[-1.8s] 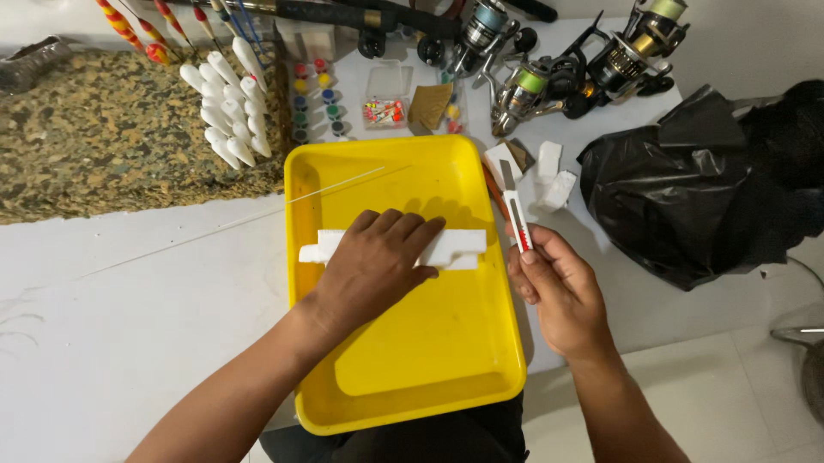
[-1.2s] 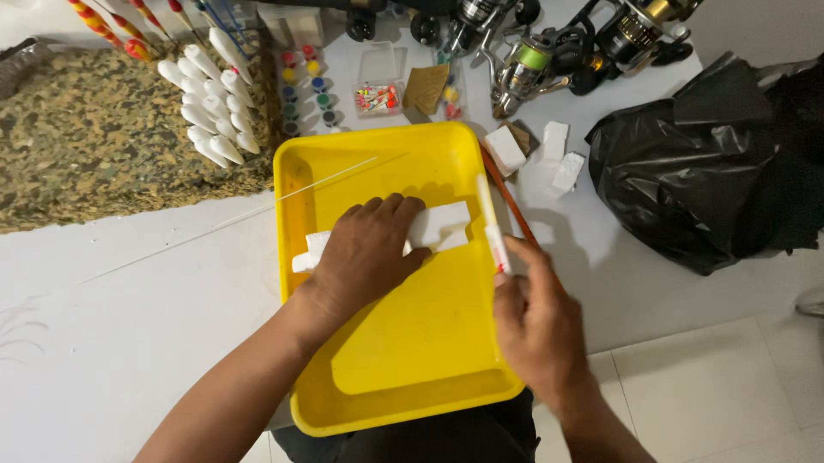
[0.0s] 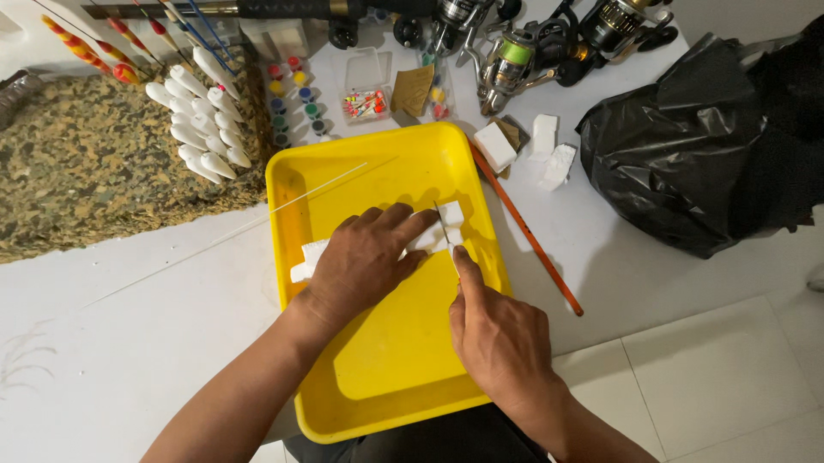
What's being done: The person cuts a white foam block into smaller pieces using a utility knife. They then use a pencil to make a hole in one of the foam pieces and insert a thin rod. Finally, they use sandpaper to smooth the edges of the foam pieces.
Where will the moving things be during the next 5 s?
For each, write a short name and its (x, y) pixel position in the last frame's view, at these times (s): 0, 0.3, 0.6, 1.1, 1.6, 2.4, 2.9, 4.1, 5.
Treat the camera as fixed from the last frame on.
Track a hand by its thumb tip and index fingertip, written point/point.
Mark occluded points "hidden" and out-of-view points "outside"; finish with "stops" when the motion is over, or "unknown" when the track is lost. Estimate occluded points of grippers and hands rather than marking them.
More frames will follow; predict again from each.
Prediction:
white and red utility knife: (453, 251) (452, 248) (456, 250) (453, 252) (454, 249) (455, 249) (451, 246) (444, 239) (441, 237)
left hand: (426, 251)/(428, 217) (426, 251)/(427, 215) (425, 252)/(428, 216) (424, 252)/(431, 214) (426, 250)/(416, 210) (423, 254)/(411, 215) stops
right hand: (453, 303)/(459, 248) (455, 299)/(460, 248) (460, 293)/(463, 246) (456, 295)/(459, 248) (456, 298)/(461, 248) (458, 297)/(462, 252) (455, 276)/(457, 245) (456, 279)/(448, 241) (454, 272)/(444, 239)

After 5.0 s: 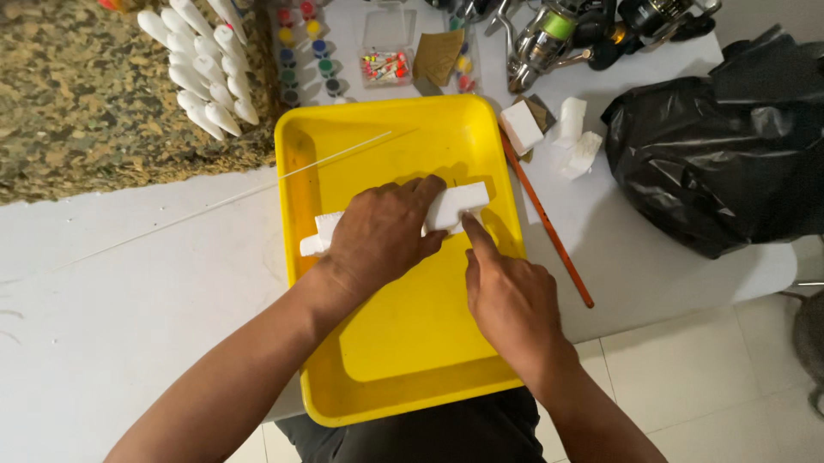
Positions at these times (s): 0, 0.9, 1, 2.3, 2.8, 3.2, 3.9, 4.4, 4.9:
white and red utility knife: (465, 216) (465, 221) (465, 218) (464, 228) (465, 231) (474, 253) (518, 242) (460, 250) (502, 221)
left hand: (436, 233)/(430, 189) (436, 227)/(430, 184) (435, 227)/(430, 186) (440, 226)/(433, 185) (436, 227)/(435, 175) (437, 227)/(432, 177) (431, 237)/(424, 193) (429, 240)/(405, 195) (427, 234)/(408, 197)
right hand: (476, 254)/(467, 218) (477, 259)/(468, 227) (477, 256)/(469, 225) (471, 266)/(463, 229) (477, 272)/(467, 240) (489, 295)/(481, 256) (522, 274)/(524, 231) (464, 282)/(467, 243) (501, 260)/(511, 216)

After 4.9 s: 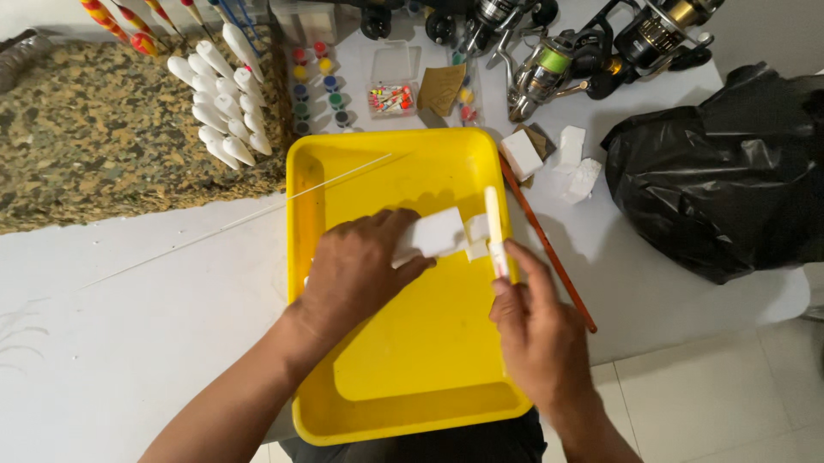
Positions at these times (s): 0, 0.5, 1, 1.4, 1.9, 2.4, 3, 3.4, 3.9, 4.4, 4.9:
white and red utility knife: (498, 251) (501, 211) (491, 170) (543, 239) (702, 174) (659, 201) (453, 268) (477, 232) (414, 288) (444, 296) (444, 296)
large white foam block: (406, 244) (394, 243) (388, 270) (446, 274) (642, 129) (599, 151) (586, 146) stops
small L-shaped foam piece: (478, 233) (478, 236) (447, 173) stops
thin white rod: (245, 217) (245, 217) (245, 217) (245, 217) (245, 217) (245, 217) (222, 229) (336, 189) (339, 260) (280, 274) (273, 269)
orange hacksaw blade: (547, 246) (547, 246) (547, 246) (547, 246) (547, 246) (547, 246) (547, 246) (547, 246) (547, 246) (539, 231) (519, 220)
left hand: (427, 263)/(409, 227) (405, 243)/(387, 198) (388, 260)/(386, 221) (431, 296)/(420, 245) (371, 291)/(363, 246) (372, 286)/(366, 251) (331, 202)/(328, 178) (313, 199)/(320, 198) (393, 253)/(404, 225) (382, 254)/(380, 254) (383, 249)/(374, 251)
right hand: (498, 289)/(507, 246) (475, 246)/(504, 190) (452, 190)/(476, 156) (491, 283)/(499, 218) (627, 170)/(713, 151) (592, 215)/(673, 169) (474, 289)/(464, 263) (474, 255)/(464, 235) (430, 288)/(409, 278) (541, 255)/(539, 244) (473, 183)/(461, 149)

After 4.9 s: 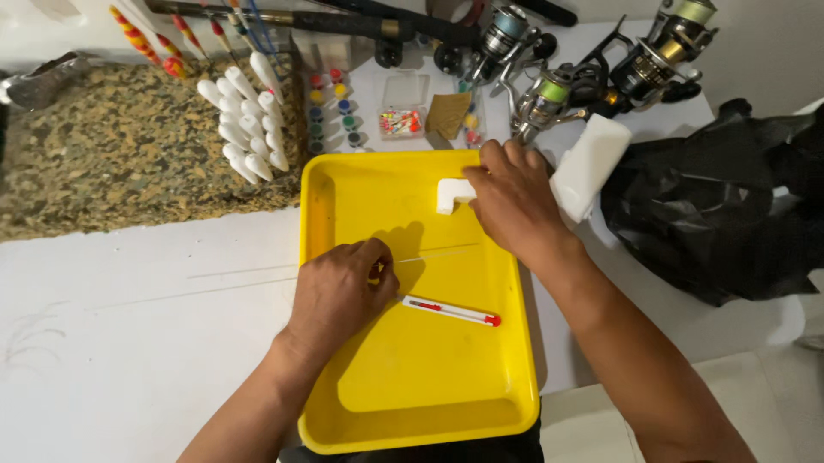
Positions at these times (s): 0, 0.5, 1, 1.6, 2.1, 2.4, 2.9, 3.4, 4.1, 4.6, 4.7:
small L-shaped foam piece: (453, 192) (459, 256) (451, 266) (446, 267) (445, 269) (445, 264) (443, 268) stops
orange hacksaw blade: (522, 235) (489, 211) (489, 211) (489, 211) (489, 211) (489, 211) (489, 211) (489, 211) (489, 211) (560, 252) (559, 246)
right hand: (477, 202)/(467, 169) (483, 266)/(468, 239) (470, 278)/(459, 248) (469, 278)/(455, 248) (467, 277)/(453, 251) (466, 274)/(455, 245) (465, 277)/(452, 250) (464, 277)/(453, 250) (513, 263)/(508, 242) (565, 293)/(572, 292) (572, 299)/(580, 304)

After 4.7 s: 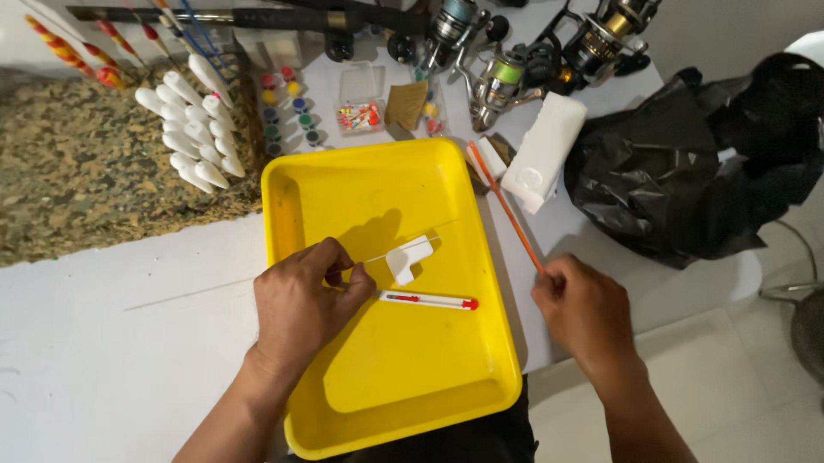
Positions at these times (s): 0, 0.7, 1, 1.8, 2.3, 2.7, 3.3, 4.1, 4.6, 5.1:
thin white rod: (254, 297) (250, 301) (248, 301) (254, 270) (261, 280) (260, 284) (257, 284) (278, 283) (269, 268) (275, 271)
orange hacksaw blade: (515, 224) (483, 240) (477, 243) (487, 241) (421, 273) (424, 273) (420, 268) (400, 264) stops
left hand: (357, 265)/(345, 270) (353, 267)/(341, 271) (352, 267)/(341, 271) (362, 238)/(350, 242) (377, 251)/(358, 257) (376, 258)/(362, 262) (371, 256)/(353, 259) (384, 257)/(369, 260) (367, 236)/(351, 241) (374, 236)/(361, 243)
right hand: (541, 275)/(549, 279) (511, 322)/(514, 319) (503, 322)/(507, 322) (510, 324)/(507, 308) (455, 342)/(446, 307) (456, 342)/(447, 307) (453, 330)/(448, 284) (431, 326)/(423, 287) (425, 310)/(414, 276) (431, 308)/(421, 276)

